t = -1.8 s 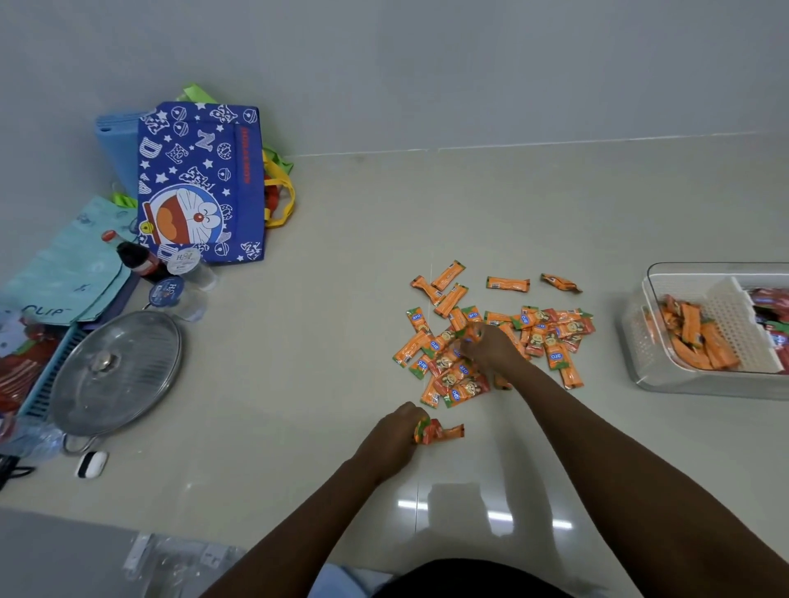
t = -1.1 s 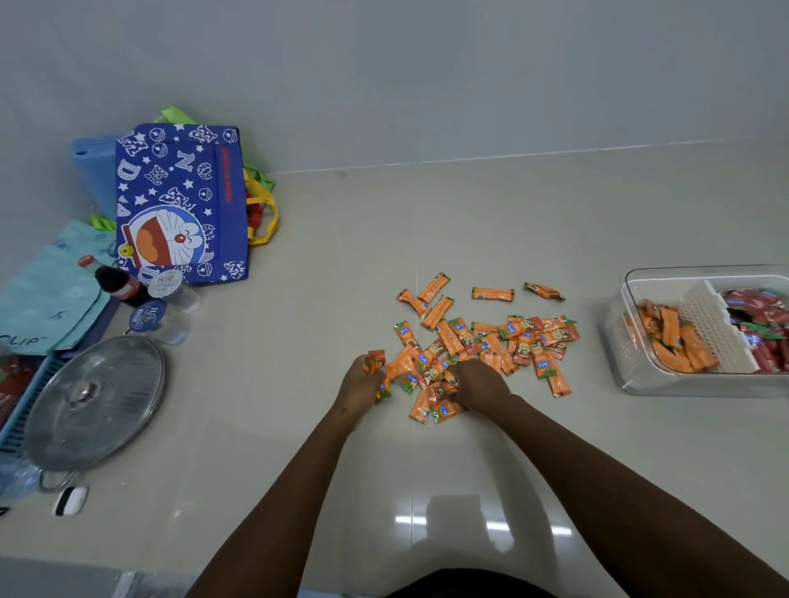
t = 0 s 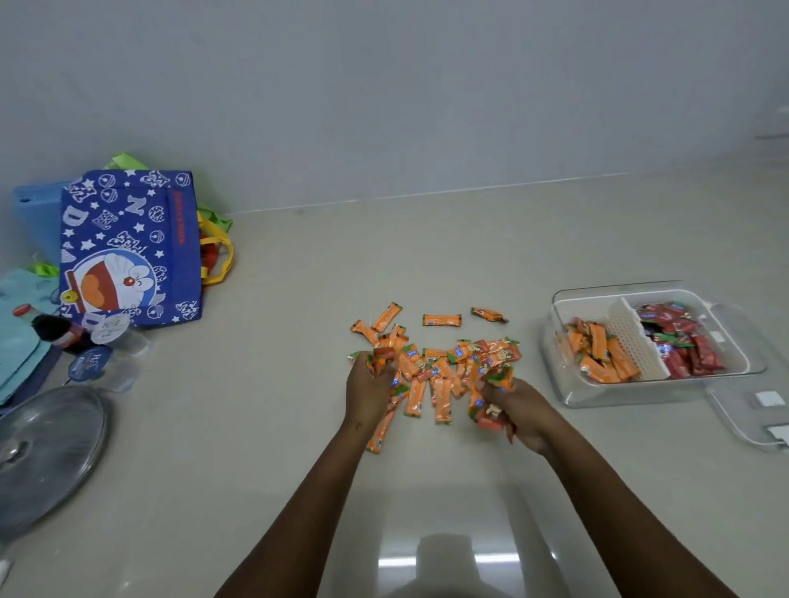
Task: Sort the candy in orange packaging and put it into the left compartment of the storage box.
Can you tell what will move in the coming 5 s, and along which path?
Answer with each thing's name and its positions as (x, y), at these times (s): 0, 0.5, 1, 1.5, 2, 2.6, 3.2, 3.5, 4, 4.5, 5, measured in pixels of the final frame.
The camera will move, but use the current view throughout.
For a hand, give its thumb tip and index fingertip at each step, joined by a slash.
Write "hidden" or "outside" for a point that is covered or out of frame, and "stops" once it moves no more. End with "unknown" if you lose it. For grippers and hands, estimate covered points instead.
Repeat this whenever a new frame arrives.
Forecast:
bunch of orange candies: (380, 356) (559, 292) (615, 298) (612, 327) hidden hidden hidden hidden hidden hidden hidden
bunch of orange candies: (493, 399) (604, 348) (619, 358) (619, 358) hidden hidden hidden hidden hidden hidden hidden
bunch of orange candies: hidden hidden hidden hidden hidden (432, 369) (457, 344) (469, 348) (452, 313) (426, 302) (393, 310)
bunch of orange candies: hidden hidden hidden hidden (496, 377) (521, 398) (504, 381) (520, 348) (494, 350) (482, 310) (482, 314)
left hand: (395, 358)/(384, 353) (561, 299)/(552, 298) (606, 312)/(596, 317) (589, 322)/(584, 314) (449, 365)/(450, 360) (441, 385)/(436, 373) (461, 347)/(461, 341) (475, 357)/(470, 346) (445, 314)/(440, 313) (417, 311)/(417, 307) (397, 313)/(387, 315)
right hand: (475, 383)/(472, 386) (587, 330)/(594, 337) (657, 328)/(642, 314) (631, 336)/(624, 325) (506, 385)/(499, 380) (515, 400)/(511, 400) (495, 371)/(493, 378) (513, 354)/(503, 357) (493, 357)/(496, 351) (485, 313)/(494, 309) (478, 329)/(491, 318)

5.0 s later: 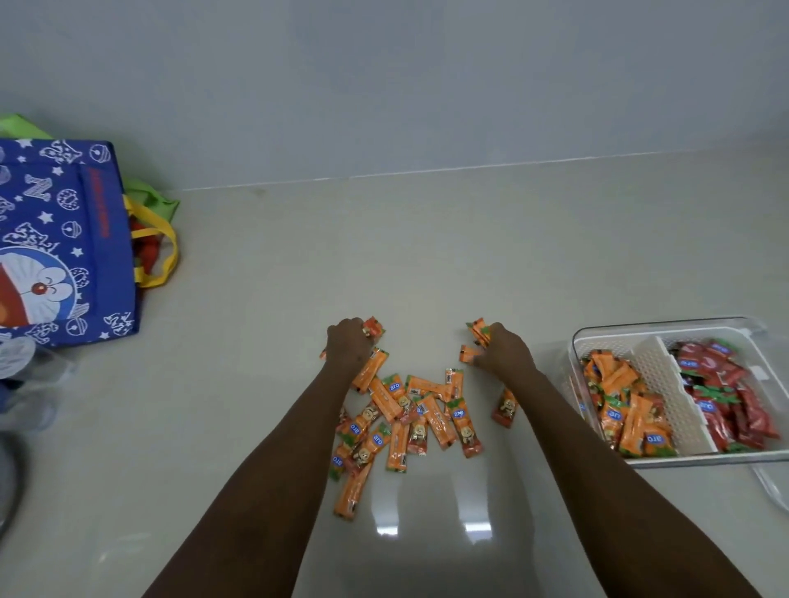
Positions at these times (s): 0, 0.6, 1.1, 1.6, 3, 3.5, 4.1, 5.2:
bunch of orange candies: (370, 330) (335, 351) (312, 376) (322, 390) (487, 413) (567, 375) (614, 376) (617, 379)
bunch of orange candies: (477, 340) (468, 345) (446, 369) (487, 364) (650, 405) (612, 393) (633, 415) (633, 415)
left hand: (375, 335)/(363, 336) (353, 360)/(327, 364) (328, 386)/(318, 391) (334, 396)/(333, 405) (530, 446)/(513, 435) (632, 401)/(617, 390) (646, 396)/(615, 363) (424, 387)/(431, 372)
right hand: (472, 360)/(488, 344) (465, 349)/(463, 359) (438, 392)/(454, 387) (473, 364)/(467, 363) (644, 425)/(643, 424) (654, 388)/(641, 387) (729, 402)/(715, 388) (498, 425)/(502, 430)

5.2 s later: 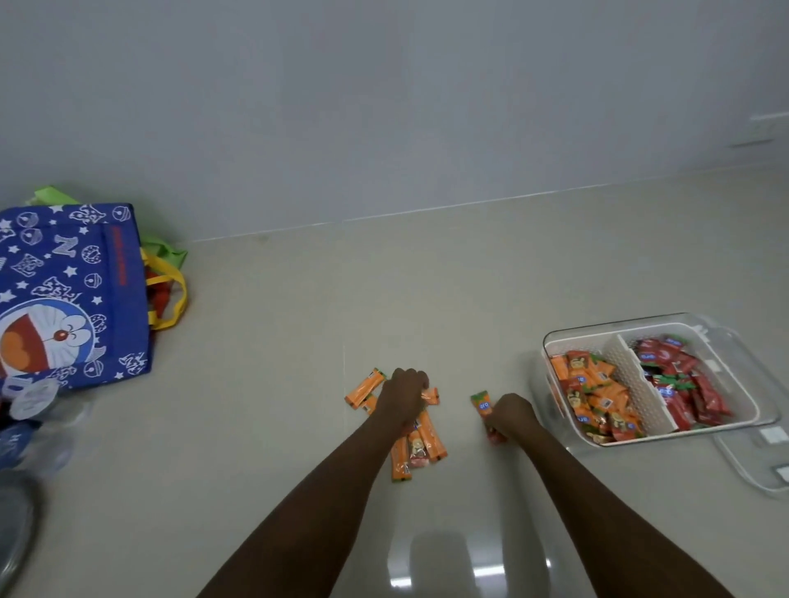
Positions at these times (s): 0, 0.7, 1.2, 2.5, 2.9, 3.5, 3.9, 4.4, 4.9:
bunch of orange candies: (425, 396) (359, 386) (363, 432) (381, 453) (372, 450) (427, 438) (481, 401) (608, 348) (644, 377)
bunch of orange candies: (486, 413) (436, 421) (436, 422) (407, 380) (402, 389) (519, 364) (601, 361) (596, 402) (596, 402)
left hand: (419, 400)/(425, 386) (362, 388)/(351, 393) (373, 437)/(352, 426) (373, 462)/(369, 449) (368, 467)/(362, 459) (411, 453)/(405, 445) (488, 408)/(476, 412) (614, 364)/(604, 364) (654, 375)/(626, 361)
right hand: (490, 430)/(493, 434) (421, 425)/(438, 426) (418, 436)/(431, 433) (398, 394)/(402, 398) (388, 392)/(400, 397) (513, 361)/(512, 367) (616, 362)/(615, 373) (685, 371)/(669, 371) (784, 386)/(781, 379)

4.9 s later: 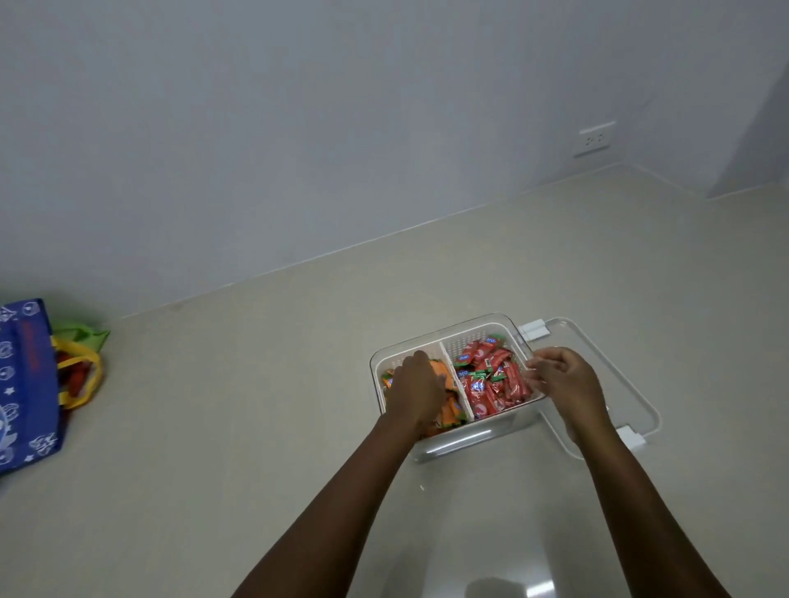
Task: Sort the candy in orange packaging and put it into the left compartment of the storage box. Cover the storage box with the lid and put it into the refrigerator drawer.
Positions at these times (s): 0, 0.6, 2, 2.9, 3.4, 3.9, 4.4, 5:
clear lid with white latches: (592, 387) (574, 393) (453, 375) (452, 378) (451, 380) (451, 376) (465, 365) (465, 365)
left hand: (442, 373)/(427, 365) (547, 341)/(535, 316) (409, 393)/(394, 402) (394, 371)/(364, 368) (388, 370)/(372, 373) (403, 394)/(395, 378) (559, 564)/(571, 543) outside
right hand: (533, 365)/(532, 359) (598, 434)/(611, 451) (503, 340)/(524, 344) (509, 328)/(520, 325) (510, 325)/(524, 334) (525, 358)/(530, 338) outside unknown

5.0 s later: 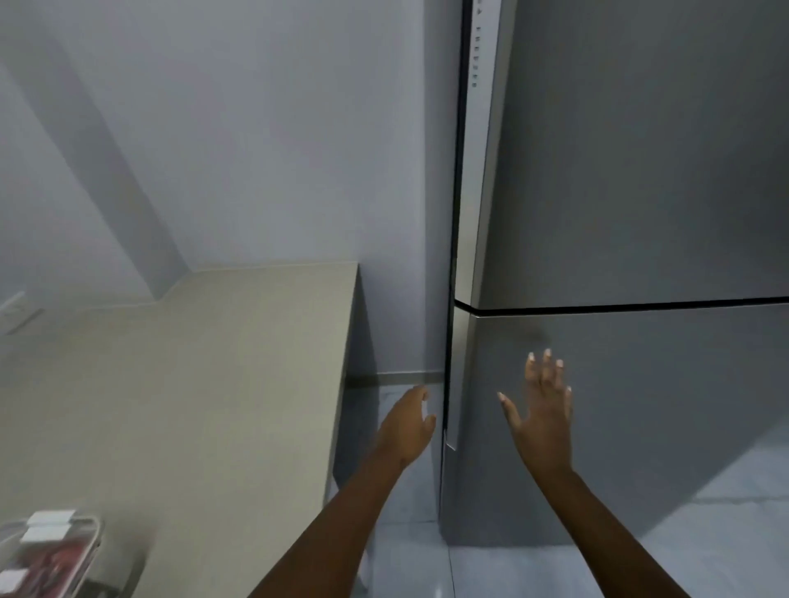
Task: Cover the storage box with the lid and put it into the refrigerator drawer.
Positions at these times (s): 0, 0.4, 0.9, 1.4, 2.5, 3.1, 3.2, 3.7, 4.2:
clear divided storage box: (49, 570) (49, 570) (49, 570) (49, 570) (49, 570) (49, 570) (49, 570) outside (267, 501)
clear lid with white latches: (39, 557) (39, 557) (39, 557) (39, 557) (39, 557) (39, 557) (39, 557) outside (270, 491)
gray lower refrigerator door: (610, 419) (615, 409) (655, 463) (730, 578) (703, 455) stops
left hand: (434, 413)/(426, 390) (452, 383)/(453, 357) (500, 497)/(521, 479) (616, 584)/(652, 532) outside outside outside outside (178, 539)/(176, 527)
right hand: (499, 395)/(532, 357) (503, 379)/(535, 342) (531, 459)/(583, 413) outside outside outside/(124, 537) (65, 588)/(68, 527) (56, 517)/(86, 512) (341, 429)/(350, 438)

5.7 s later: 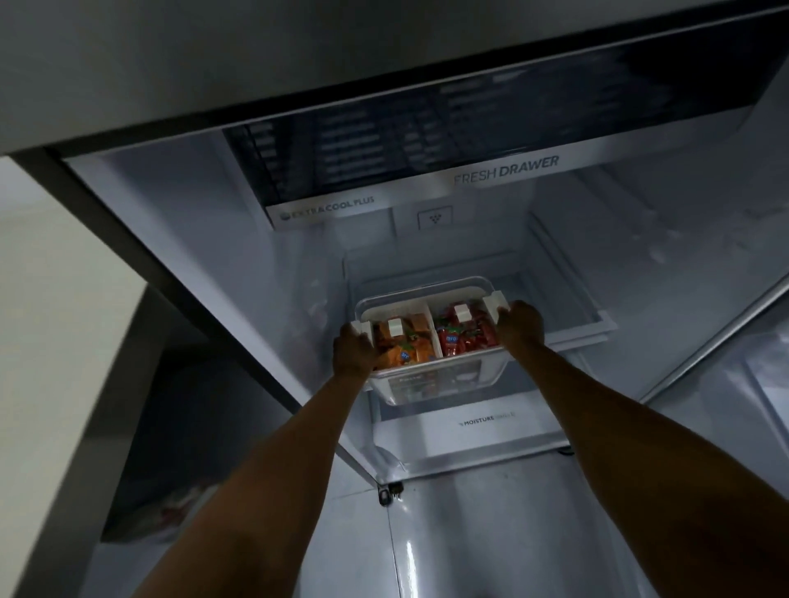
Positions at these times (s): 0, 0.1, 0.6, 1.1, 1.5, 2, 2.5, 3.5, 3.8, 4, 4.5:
clear divided storage box: (432, 342) (427, 335) (417, 319) (398, 284) (395, 277) (388, 297) (388, 297) (388, 297) (388, 297) hidden hidden
clear lid with white latches: (429, 324) (424, 320) (416, 304) (395, 268) (392, 262) (385, 275) (385, 275) (385, 275) (385, 275) hidden hidden
gray lower refrigerator door: (734, 425) (734, 425) (734, 425) (734, 425) (734, 425) (734, 425) (734, 425) (734, 589) (621, 432) (612, 393) (543, 363)
left hand: (368, 337)/(355, 335) (369, 339)/(354, 334) (386, 353)/(401, 325) (372, 307)/(383, 290) (370, 314)/(380, 285) (422, 467)/(445, 433) unknown
right hand: (506, 309)/(510, 315) (496, 314)/(500, 310) (459, 352)/(453, 311) (424, 302)/(420, 277) (428, 309)/(424, 275) (588, 577)/(600, 489) unknown

